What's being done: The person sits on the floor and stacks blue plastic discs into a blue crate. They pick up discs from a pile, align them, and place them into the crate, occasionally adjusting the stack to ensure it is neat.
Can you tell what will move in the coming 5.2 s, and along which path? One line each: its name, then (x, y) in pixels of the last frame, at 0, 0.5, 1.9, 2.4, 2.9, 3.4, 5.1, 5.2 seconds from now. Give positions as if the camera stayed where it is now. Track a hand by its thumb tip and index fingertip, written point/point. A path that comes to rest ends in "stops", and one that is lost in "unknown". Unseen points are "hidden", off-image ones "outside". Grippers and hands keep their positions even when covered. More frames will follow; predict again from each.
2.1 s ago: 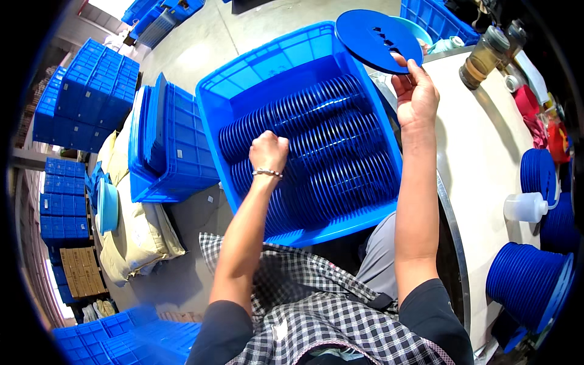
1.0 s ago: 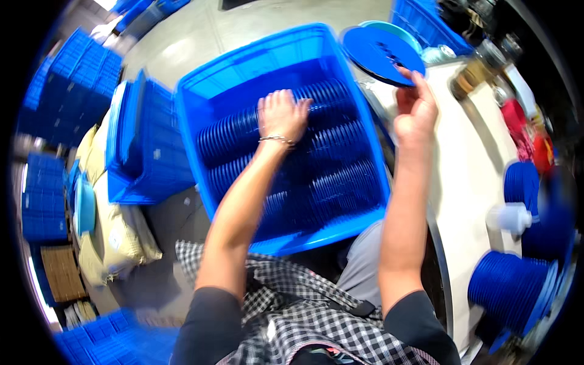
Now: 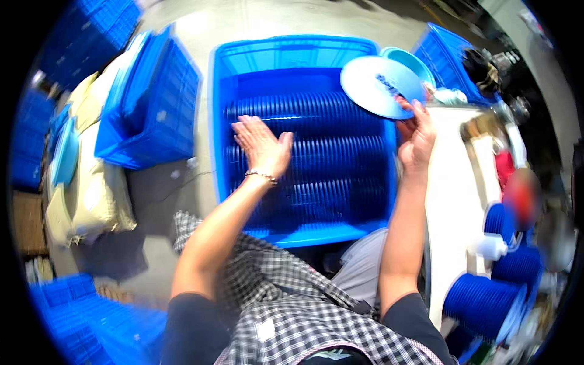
blue plastic disc with cutouts: (383, 87) (414, 86) (235, 100) (242, 98) (249, 99) (226, 114) hidden hidden
left hand: (287, 134)/(250, 117) (251, 128)/(225, 114) (300, 128)/(260, 111) (301, 130)/(263, 113) (302, 130)/(266, 113) (299, 131)/(266, 114) (261, 74)/(255, 72) (262, 87)/(255, 83)
right hand: (417, 104)/(414, 99) (443, 108)/(438, 103) (249, 79)/(256, 78) (268, 79)/(269, 81) (270, 76)/(271, 80) (214, 95)/(227, 101) (354, 120)/(344, 122) (352, 120)/(343, 122)

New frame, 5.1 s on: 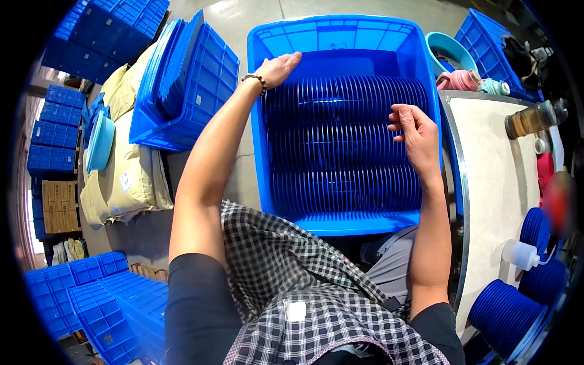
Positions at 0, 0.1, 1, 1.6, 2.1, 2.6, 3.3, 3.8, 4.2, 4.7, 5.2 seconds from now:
left hand: (301, 56)/(294, 54) (303, 69)/(295, 64) (337, 64)/(334, 56) (324, 85)/(316, 68) (327, 67)/(318, 69) (342, 81)/(340, 64) (192, 94)/(203, 83) (191, 95)/(201, 86) (196, 92)/(206, 83) stops
right hand: (401, 107)/(391, 108) (399, 106)/(389, 108) (419, 101)/(406, 104) (458, 100)/(438, 102) (455, 101)/(436, 102) (452, 97)/(433, 99) (408, 126)/(422, 120) (277, 161)/(314, 142) (322, 177)/(322, 151) (303, 161)/(339, 140) (387, 166)/(405, 151)

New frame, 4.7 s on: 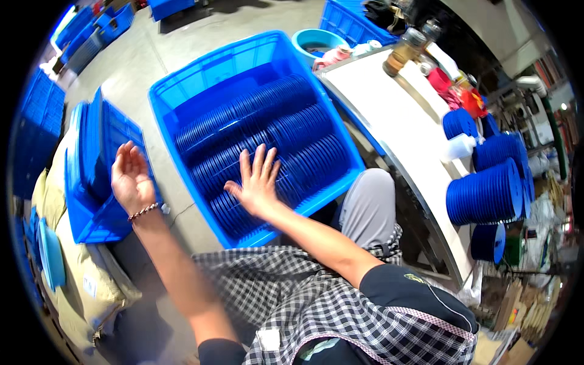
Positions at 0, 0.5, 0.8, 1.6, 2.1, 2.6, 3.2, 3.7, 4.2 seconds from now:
left hand: (117, 158)/(121, 148) (119, 155)/(123, 145) (121, 151)/(126, 141) (109, 170)/(113, 160) (115, 159)/(119, 149) (109, 170)/(113, 159) (115, 158)/(119, 147) unknown
right hand: (229, 184)/(250, 152) (299, 153)/(308, 134) (230, 225)/(223, 195) (268, 109)/(283, 88) (217, 181)/(207, 159) (295, 98)/(307, 82) (260, 148)/(253, 128) (522, 153)/(512, 91) (521, 227)/(543, 181)

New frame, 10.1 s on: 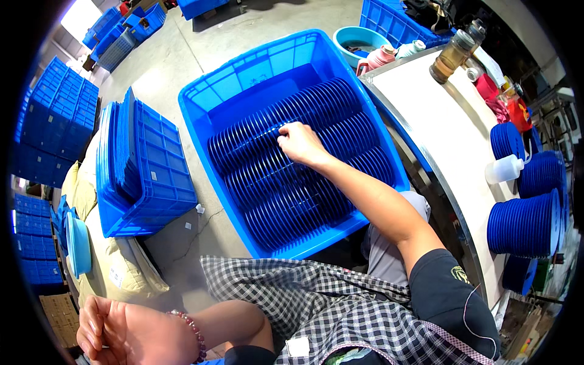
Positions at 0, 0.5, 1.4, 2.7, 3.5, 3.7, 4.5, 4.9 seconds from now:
blue plastic disc with cutouts: hidden hidden hidden (484, 40) (489, 53) (486, 54) (479, 47) (367, 151)
blue plastic disc with cutouts: hidden hidden hidden hidden hidden hidden (327, 107) (172, 69)
left hand: outside (104, 362)/(112, 360) outside (234, 101)/(231, 97) (302, 103)/(297, 100) (305, 106)/(304, 104) (300, 91)/(314, 91) (158, 114)/(150, 109)
right hand: (283, 139)/(281, 134) (285, 119)/(292, 125) (282, 125)/(283, 121) (519, 78)/(516, 65) (531, 80)/(519, 74) (529, 87)/(519, 77) (515, 76)/(510, 64) (372, 107)/(374, 114)

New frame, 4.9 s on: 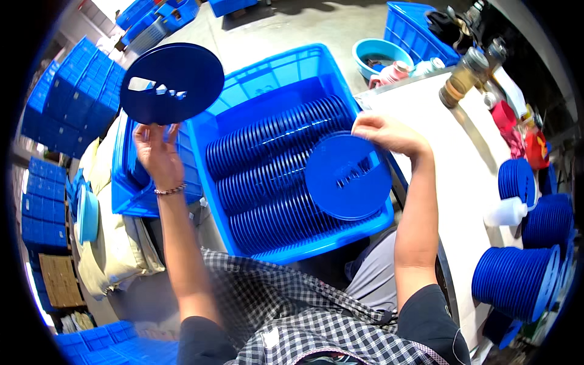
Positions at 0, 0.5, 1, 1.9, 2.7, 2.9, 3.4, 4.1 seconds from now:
blue plastic disc with cutouts: (348, 176) (327, 207) stops
blue plastic disc with cutouts: (172, 84) (258, 123) (304, 109) (286, 129) (278, 146) (281, 145) (279, 144) (267, 143)
left hand: (158, 124)/(152, 118) (224, 124)/(222, 119) (255, 162)/(265, 152) (257, 153)/(267, 143) (257, 149)/(270, 143) (257, 149)/(269, 143) (253, 145)/(263, 139) (253, 147)/(263, 139)
right hand: (356, 132)/(359, 138) (280, 144)/(279, 103) (315, 92)/(320, 100) (292, 103)/(302, 116) (282, 118)/(300, 129) (284, 118)/(301, 128) (285, 121)/(298, 125) (268, 119)/(279, 122)

